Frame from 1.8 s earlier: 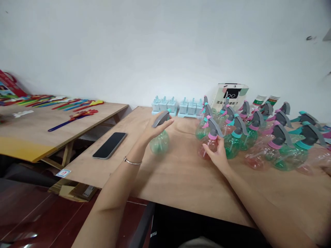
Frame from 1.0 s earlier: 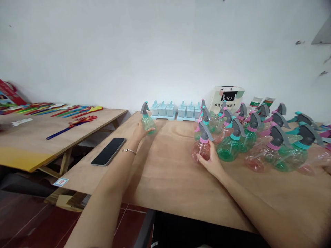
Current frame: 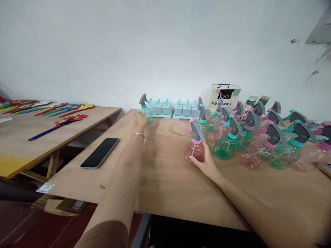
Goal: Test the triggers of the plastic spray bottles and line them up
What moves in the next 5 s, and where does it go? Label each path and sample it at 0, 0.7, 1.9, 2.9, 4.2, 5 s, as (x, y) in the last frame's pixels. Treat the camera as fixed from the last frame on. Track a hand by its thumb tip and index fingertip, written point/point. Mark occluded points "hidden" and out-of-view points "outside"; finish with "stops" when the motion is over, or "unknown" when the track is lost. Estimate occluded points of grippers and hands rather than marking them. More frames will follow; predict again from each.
pink spray bottle: (195, 147) (180, 152) (173, 156) (155, 145) (138, 120) (136, 120)
green spray bottle: (200, 121) (200, 121) (194, 140) (193, 142) (191, 142) (172, 151)
left hand: (151, 116)/(140, 112) (188, 137)/(185, 131) (169, 131)/(169, 136) (157, 121)/(158, 123) (146, 120)/(130, 112) (171, 131)/(170, 125)
right hand: (190, 156)/(199, 139) (185, 156)/(195, 138) (189, 147)/(198, 132) (188, 148)/(197, 133) (185, 151)/(194, 134) (190, 134)/(196, 126)

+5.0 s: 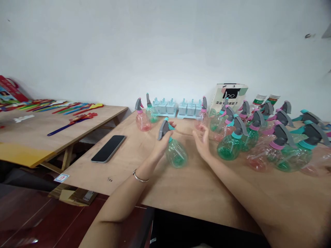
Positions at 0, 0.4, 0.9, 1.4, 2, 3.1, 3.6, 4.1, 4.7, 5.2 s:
green spray bottle: (175, 149) (173, 150) (172, 155) (173, 154) (173, 152) hidden (133, 131) (134, 126) stops
pink spray bottle: (203, 116) (202, 114) (200, 140) (200, 140) (200, 140) (200, 141) (199, 140) (199, 141) (191, 149) (177, 148)
left hand: (174, 130)/(173, 124) (165, 127)/(166, 124) (166, 130)/(168, 127) (165, 133)/(167, 130) (165, 134)/(168, 129) unknown
right hand: (193, 133)/(199, 125) (194, 118)/(208, 113) (193, 148)/(202, 134) (193, 149)/(201, 136) (193, 149)/(201, 136) (193, 149)/(201, 136) (193, 149)/(201, 136) (192, 150)/(201, 136) (185, 164)/(191, 143) (231, 135)/(245, 130)

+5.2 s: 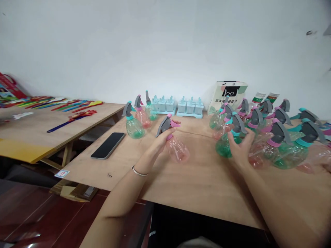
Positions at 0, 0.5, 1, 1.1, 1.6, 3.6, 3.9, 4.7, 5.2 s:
pink spray bottle: (176, 145) (177, 151) (176, 148) (175, 146) (177, 146) (123, 137) stops
green spray bottle: (229, 141) (203, 142) (203, 143) (203, 143) (203, 143) (202, 142) (202, 142) (189, 149) (194, 157)
left hand: (177, 127)/(177, 123) (173, 136)/(177, 128) (171, 134)/(171, 129) (171, 132)/(171, 127) (171, 132)/(172, 125) (125, 126)/(123, 126) (125, 132)/(102, 122) (197, 132)/(194, 124) (196, 133)/(199, 127)
right hand: (230, 133)/(243, 128) (199, 142)/(205, 134) (199, 142)/(206, 133) (199, 142)/(206, 133) (199, 142)/(205, 134) (199, 142)/(205, 134) (199, 143)/(205, 133) (219, 134)/(231, 125) (218, 124)/(221, 121)

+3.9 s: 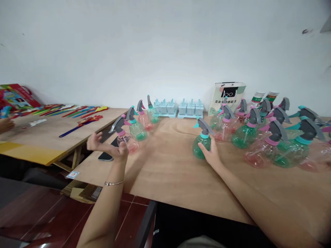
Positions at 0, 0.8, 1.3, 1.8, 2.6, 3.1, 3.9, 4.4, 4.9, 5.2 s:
green spray bottle: (202, 143) (191, 149) (196, 157) (205, 158) (205, 160) (208, 163) (166, 130) (164, 120) (164, 115) (164, 111)
pink spray bottle: (224, 127) (225, 125) (219, 129) (216, 143) (216, 143) (216, 144) (215, 143) (210, 143) stops
left hand: (128, 134)/(107, 126) (195, 133)/(192, 125) (193, 133)/(196, 128) (194, 128)/(197, 126) (196, 133)/(197, 131) (197, 135)/(200, 133) (170, 118)/(170, 114) (169, 123)/(160, 116) unknown
right hand: (199, 143)/(205, 134) (217, 134)/(229, 125) (217, 125)/(220, 122) (211, 139)/(212, 135) (211, 140)/(212, 136) (211, 140)/(212, 137) (212, 141)/(212, 138) (205, 147)/(209, 137) (203, 149)/(207, 139) (203, 149)/(208, 139)

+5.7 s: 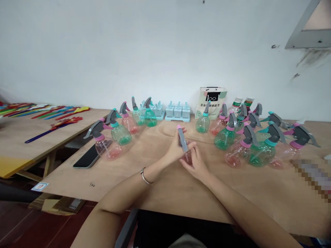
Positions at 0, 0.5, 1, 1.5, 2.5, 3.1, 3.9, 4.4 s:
pink spray bottle: (185, 149) (173, 152) (171, 155) (179, 159) (175, 160) (146, 140) (143, 125) hidden
green spray bottle: (203, 121) (203, 121) (199, 143) (203, 147) stops
left hand: (196, 146)/(186, 129) (178, 137)/(177, 132) (175, 131)/(175, 130) (177, 131)/(176, 135) (173, 139)/(176, 135) (149, 124)/(150, 121) (151, 123)/(140, 121) unknown
right hand: (184, 157)/(185, 143) (198, 115)/(209, 113) (195, 143)/(199, 136) (199, 147)/(202, 138) stops

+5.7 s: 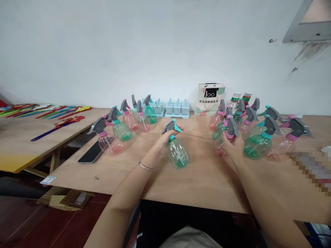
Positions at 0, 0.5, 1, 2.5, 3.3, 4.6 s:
green spray bottle: (177, 149) (178, 154) hidden (143, 135) (134, 129) (134, 129)
pink spray bottle: (224, 141) (204, 145) (204, 145) (204, 145) (204, 144) (180, 152)
right hand: (222, 133)/(227, 131) (201, 142)/(202, 140) (201, 141)/(202, 140) (201, 141)/(202, 140) (201, 142)/(202, 141) (218, 124)/(231, 118)

